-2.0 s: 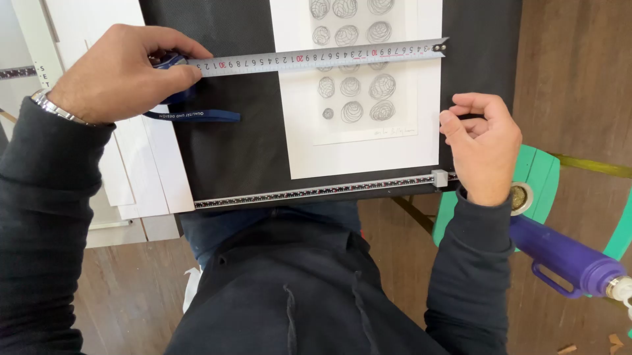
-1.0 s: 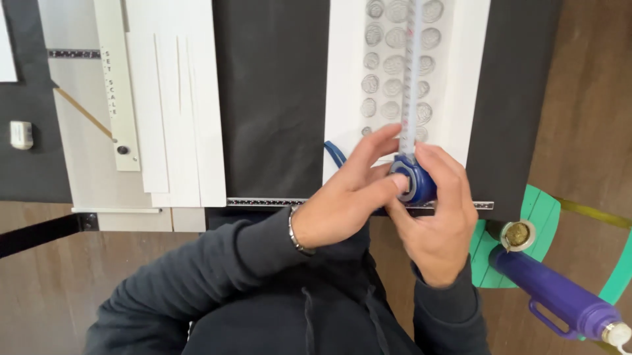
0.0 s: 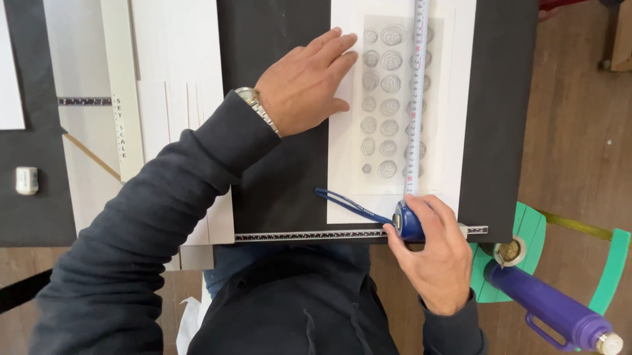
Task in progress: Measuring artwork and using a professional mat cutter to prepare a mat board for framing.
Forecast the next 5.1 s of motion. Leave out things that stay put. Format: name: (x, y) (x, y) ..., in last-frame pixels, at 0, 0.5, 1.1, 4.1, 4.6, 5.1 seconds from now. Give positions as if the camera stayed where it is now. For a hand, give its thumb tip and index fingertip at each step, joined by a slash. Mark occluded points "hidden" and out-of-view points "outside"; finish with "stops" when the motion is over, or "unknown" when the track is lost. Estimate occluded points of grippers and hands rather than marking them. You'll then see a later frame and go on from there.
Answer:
blue tape measure: (411, 220) (413, 219) (413, 220) (419, 227) (416, 228) (439, 223)
left hand: (338, 106)/(351, 53) (384, 56)/(406, 31) (382, 58)/(405, 33) (386, 40)/(413, 22) unknown
right hand: (390, 225)/(413, 197) (391, 227)/(410, 197) (390, 228)/(408, 198) (400, 223)/(425, 202) (398, 227)/(423, 205) (470, 208)/(460, 193)

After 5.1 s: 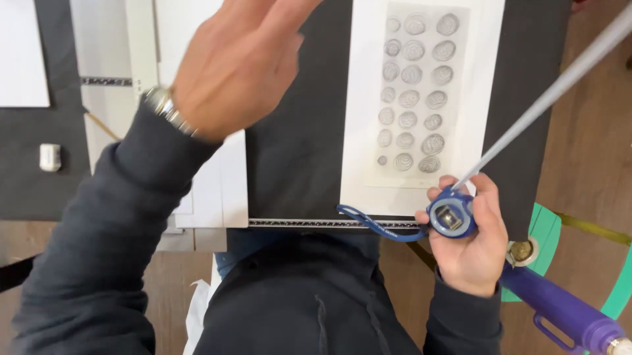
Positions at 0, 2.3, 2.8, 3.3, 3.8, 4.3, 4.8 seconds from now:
long white backing strip: (212, 177) (212, 177) (212, 177) (212, 177) (212, 177) (164, 98) (154, 103)
thin white paper sliver: hidden (162, 91) (162, 91) (259, 29) (289, 36) stops
left hand: (277, 33)/outside (173, 218)/(158, 195) (210, 221)/(200, 194) (210, 221)/(200, 193) (204, 218)/(195, 194) (212, 219)/(199, 191) (207, 215)/(198, 191)
right hand: (485, 200)/(475, 186) outside (254, 131)/(228, 122) (250, 110)/(240, 45) (243, 233)/(217, 176) (264, 162)/(257, 98) (322, 127)/(325, 75)

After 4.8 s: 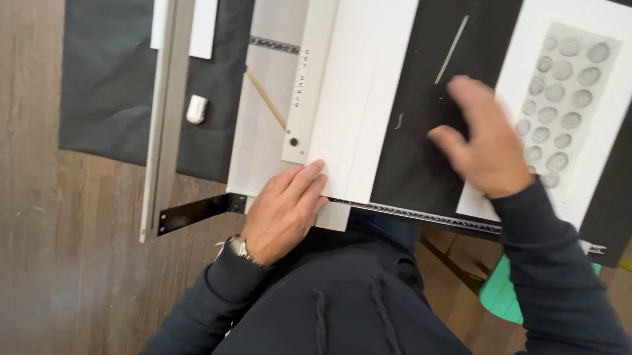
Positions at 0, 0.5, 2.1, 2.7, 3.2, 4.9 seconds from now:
large white mat board: (551, 108) (541, 110) (537, 90) (422, 79) (418, 75) (432, 67)
hinged metal cutter guide rail: (166, 113) (166, 113) (166, 113) (193, 120) (320, 108) (342, 93)
long white backing strip: (361, 89) (358, 191) stops
left hand: (323, 201)/(322, 177) (439, 221)/(452, 172) (33, 171)/(63, 157) (194, 131)/(210, 119) (299, 155)/(304, 155) unknown
right hand: (440, 136)/(459, 88) (610, 138)/(617, 135) outside/(630, 109) (497, 84)/(493, 80) (487, 87)/(482, 76) (486, 95)/(486, 81)

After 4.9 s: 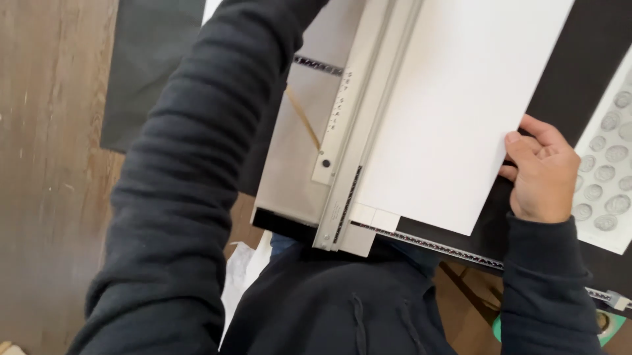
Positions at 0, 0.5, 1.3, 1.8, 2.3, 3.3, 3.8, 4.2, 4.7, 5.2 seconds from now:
right hand: (514, 134)/(517, 118) (504, 139)/(508, 125) (500, 133)/(507, 119) (503, 134)/(510, 121) (501, 131)/(506, 120) (502, 128)/(509, 117) (506, 132)/(513, 121) (507, 133)/(513, 122) (509, 136)/(513, 126) (512, 137)/(512, 131)

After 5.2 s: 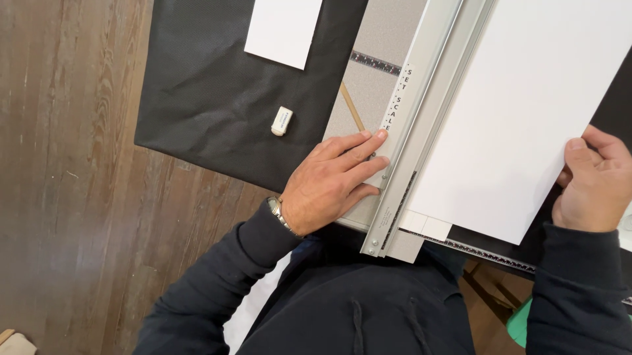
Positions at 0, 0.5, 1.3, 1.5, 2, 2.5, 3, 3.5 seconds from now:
large white mat board: (531, 112) (523, 117) (524, 129) (529, 130) (545, 120) (583, 124) (562, 122) (545, 113)
left hand: (375, 194)/(385, 159) (374, 193)/(386, 160) (374, 191)/(384, 159) (376, 192)/(385, 160) (385, 190)/(387, 163) (383, 180)/(384, 168) (384, 180)/(379, 169) (379, 176)/(382, 168)
right hand: (576, 146)/(575, 140) (580, 143)/(583, 132) (581, 143)/(586, 132) (582, 141)/(588, 130) (578, 142)/(581, 131) (575, 146)/(578, 136) (571, 145)/(574, 134) (567, 143)/(566, 131)

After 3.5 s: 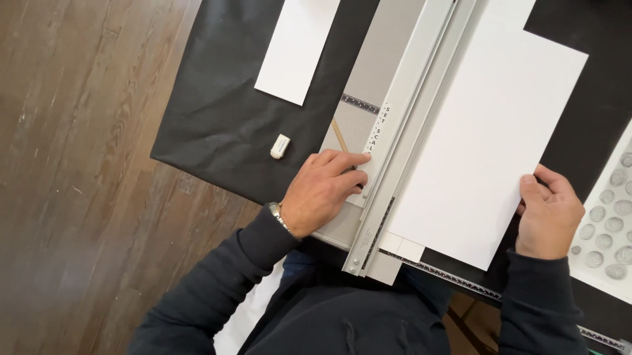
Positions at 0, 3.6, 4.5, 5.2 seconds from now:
large white mat board: (484, 138) (474, 157) stops
green pencil: hidden hidden (481, 183) (477, 169)
left hand: (356, 191)/(359, 183) (357, 94)/(372, 61) (372, 178)/(378, 154) (366, 161)/(367, 147)

